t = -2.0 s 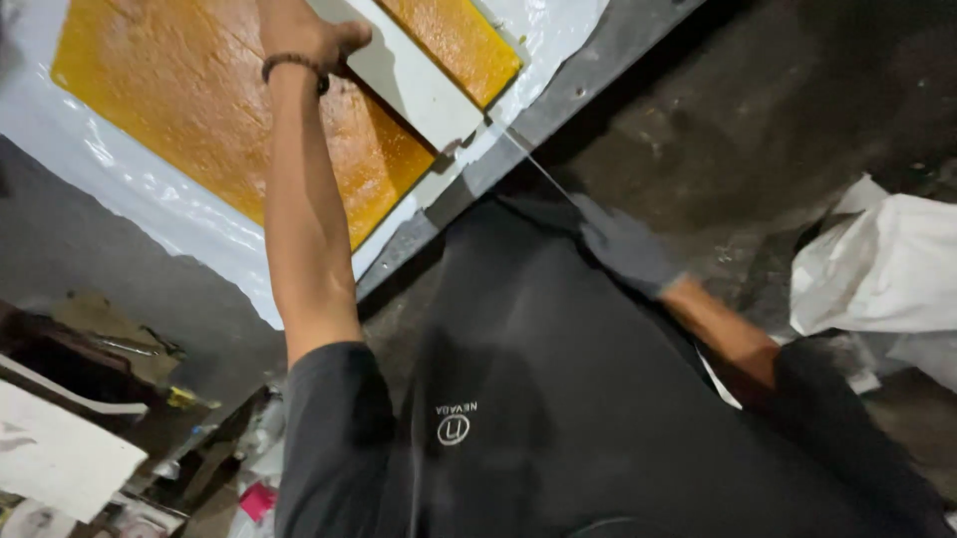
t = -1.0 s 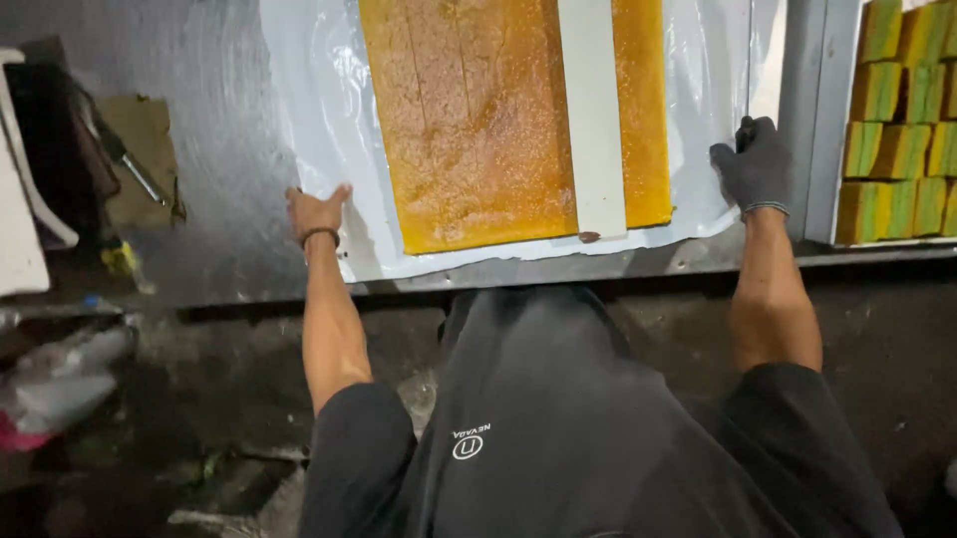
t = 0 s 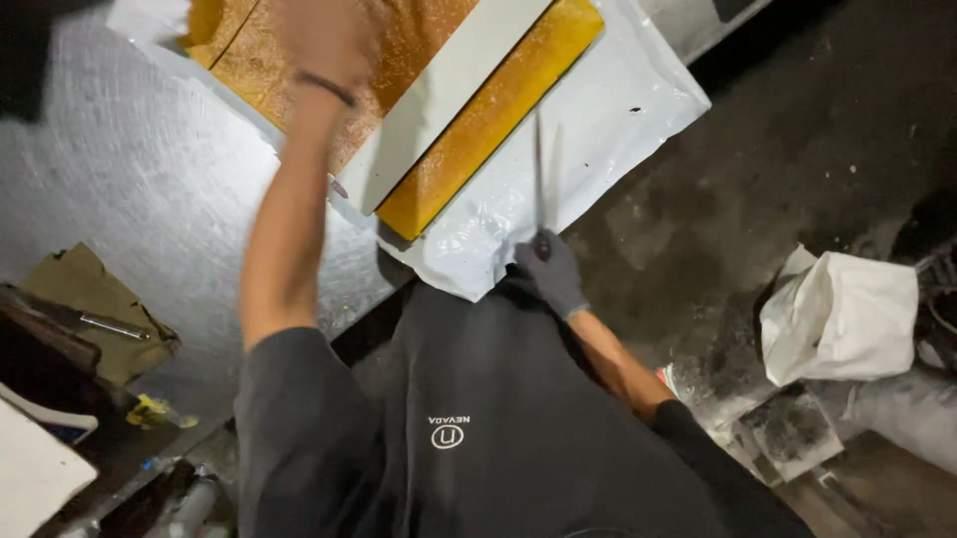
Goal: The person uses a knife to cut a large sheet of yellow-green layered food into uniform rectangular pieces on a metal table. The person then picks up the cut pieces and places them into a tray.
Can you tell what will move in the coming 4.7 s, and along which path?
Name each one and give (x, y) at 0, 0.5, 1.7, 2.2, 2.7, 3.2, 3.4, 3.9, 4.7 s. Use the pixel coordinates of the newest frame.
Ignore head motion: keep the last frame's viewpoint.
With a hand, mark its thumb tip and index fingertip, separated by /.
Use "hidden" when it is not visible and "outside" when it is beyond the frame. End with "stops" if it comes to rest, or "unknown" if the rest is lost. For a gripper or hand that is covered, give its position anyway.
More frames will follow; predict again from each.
long kitchen knife: (538, 187) (614, 101) (510, 80) (513, 77) (521, 78) (526, 79) (514, 82) outside outside
white straightedge board: (453, 82) (428, 50) (404, 81) (412, 76) (427, 89) (437, 85) (427, 84) (351, 69) (322, 68)
large orange-topped layered cake slab: (392, 52) (379, 68) stops
left hand: (380, 49)/outside (437, 79)/(439, 5) (404, 38)/outside (413, 27)/outside (445, 161)/(451, 151) (502, 193)/(489, 169) (494, 191)/(477, 167) (395, 107)/(318, 42) (382, 119)/(311, 47)
right hand: (518, 246)/(535, 236) (566, 177)/(580, 181) (492, 169)/(512, 163) (493, 166)/(512, 161) (504, 159)/(521, 157) (509, 153)/(525, 151) (500, 156)/(516, 156) (413, 63)/(404, 25) (312, 21)/outside

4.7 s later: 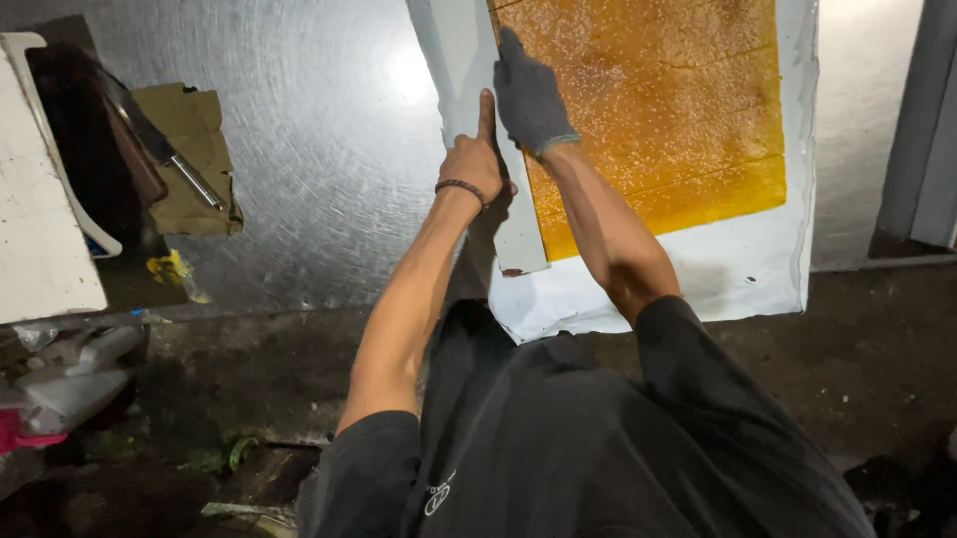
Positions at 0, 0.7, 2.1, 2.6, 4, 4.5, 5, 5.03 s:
long kitchen knife: (493, 15) (492, 22) (514, 98) (513, 105) (534, 235) (538, 273) (582, 251) (576, 233)
white straightedge board: (481, 105) (481, 105) (481, 105) (481, 105) (481, 105) (481, 105) (480, 139) (491, 138)
left hand: (511, 194)/(482, 88) (506, 192)/(480, 87) (483, 165)/(470, 71) (485, 169)/(465, 69) (490, 170)/(468, 129) (485, 159)/(456, 146) (510, 131)/(464, 82) (512, 131)/(464, 75)
right hand: (500, 65)/(503, 29) (505, 74)/(504, 49) (519, 147)/(516, 125) (519, 174)/(518, 157) (543, 301)/(547, 272) (545, 330)/(550, 303) (561, 326)/(578, 314) (552, 311)/(568, 301)

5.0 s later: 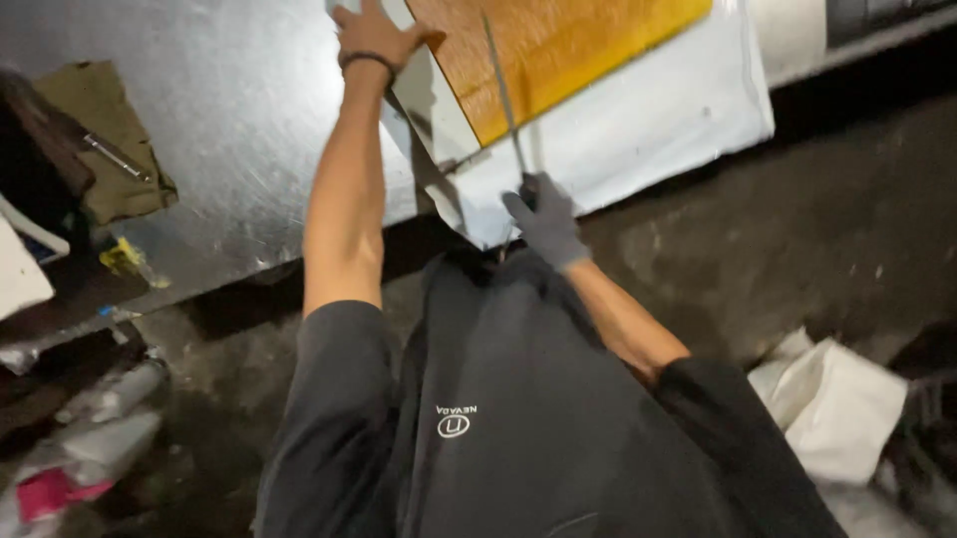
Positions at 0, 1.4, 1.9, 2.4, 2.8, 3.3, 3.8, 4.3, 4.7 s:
long kitchen knife: (508, 115) (494, 63) (507, 54) (490, 33) outside outside outside outside outside
white straightedge board: (411, 52) (414, 35) (433, 57) (416, 55) (404, 54) stops
left hand: (428, 37)/outside (452, 14)/outside unknown
right hand: (506, 201)/(523, 191) (478, 145)/(491, 147) (489, 135)/(505, 134) (497, 113)/(505, 104) outside outside outside outside (420, 35)/(414, 1)

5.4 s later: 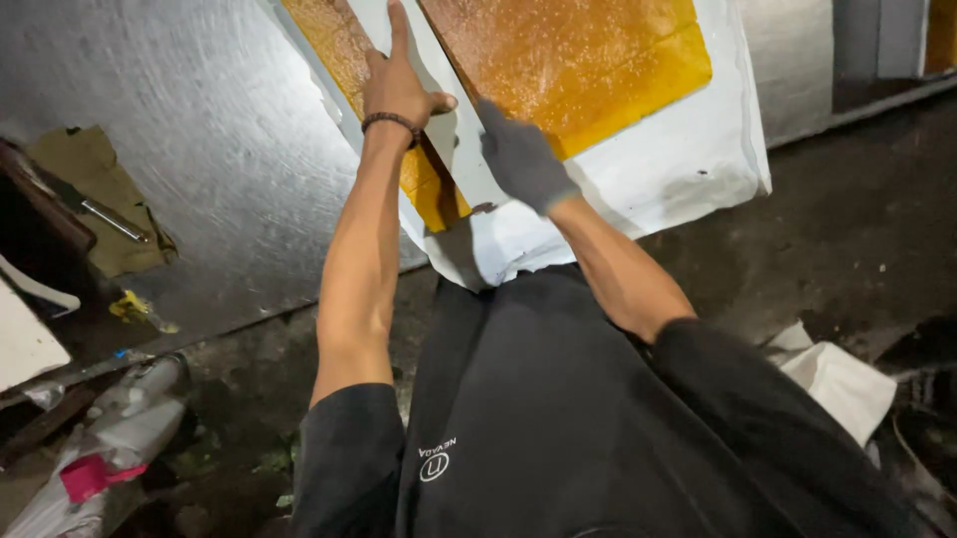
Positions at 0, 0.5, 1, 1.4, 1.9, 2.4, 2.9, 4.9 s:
long kitchen knife: (456, 67) (469, 99) (517, 176) (534, 213) (567, 264) (491, 100) (517, 85) (491, 74)
left hand: (448, 105)/outside (442, 96)/(395, 18) (441, 92)/(395, 31) (441, 92)/(398, 49) (427, 88)/(388, 53) (425, 48)/outside (444, 25)/outside (452, 62)/outside
right hand: (482, 127)/(476, 93) (502, 173)/(498, 141) (539, 234)/(538, 198) (553, 266)/(551, 232) (590, 324)/(593, 287) (475, 185)/(495, 171) (482, 175)/(505, 171) (483, 164)/(499, 164)

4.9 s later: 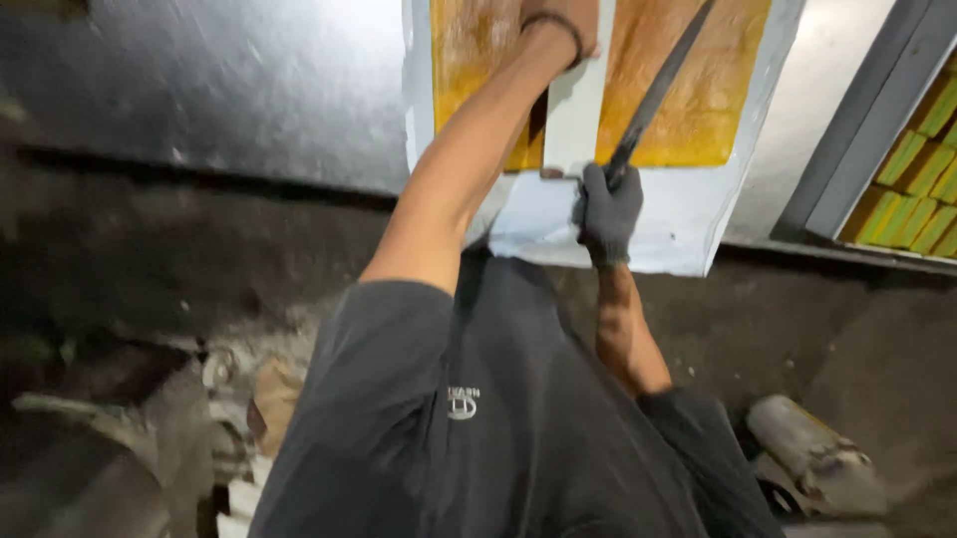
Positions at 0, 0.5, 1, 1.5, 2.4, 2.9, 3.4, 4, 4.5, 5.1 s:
long kitchen knife: (652, 99) outside outside outside outside (623, 13) (605, 97) (580, 182) (563, 188) (605, 198)
white straightedge board: (580, 52) (559, 7) (559, 7) (559, 7) (559, 7) (559, 7) (559, 7) (559, 7) (559, 7) (518, 26)
left hand: (592, 65)/outside (571, 70)/outside (572, 73)/outside (564, 74)/outside (540, 34)/outside (554, 53)/outside (546, 50)/outside (546, 40)/outside (537, 39)/outside (540, 28)/outside
right hand: (590, 164)/(599, 172) outside outside outside outside (604, 90)/(616, 62) (592, 161)/(601, 129) (573, 245)/(584, 211) (553, 249)/(564, 222) (574, 260)/(588, 249)

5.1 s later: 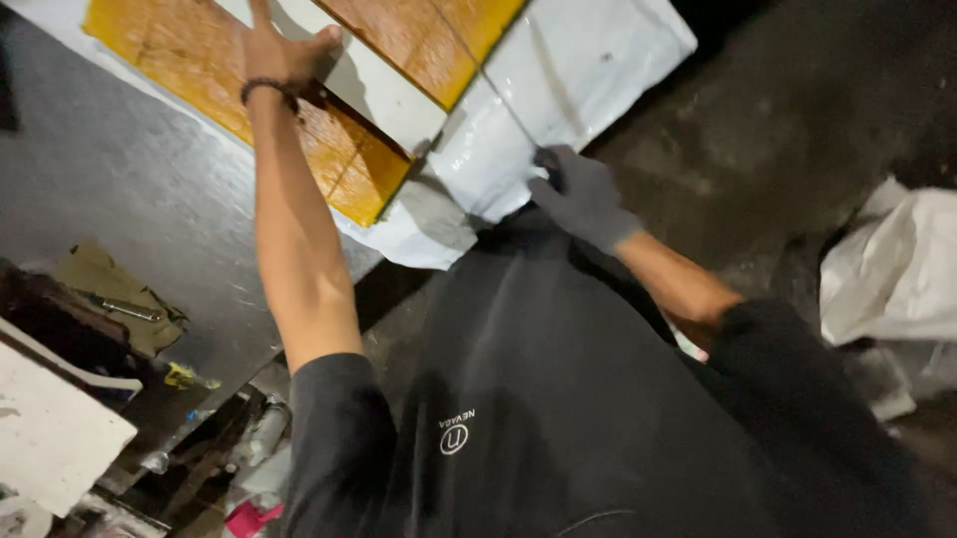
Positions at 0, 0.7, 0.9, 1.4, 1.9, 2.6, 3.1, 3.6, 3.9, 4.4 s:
long kitchen knife: (501, 99) outside outside outside outside outside outside outside outside outside
white straightedge board: (329, 52) (338, 25) (345, 16) (337, 15) (339, 14) (359, 4) (290, 14) stops
left hand: (338, 34)/outside outside outside outside outside outside (356, 32)/outside (345, 48)/outside (342, 43)/outside (349, 47)/outside
right hand: (529, 178)/(540, 150) (439, 114)/(458, 103) (440, 106)/(460, 96) (430, 109)/(446, 101) (428, 108)/(443, 102) (431, 96)/(450, 85) (323, 13)/outside outside outside outside

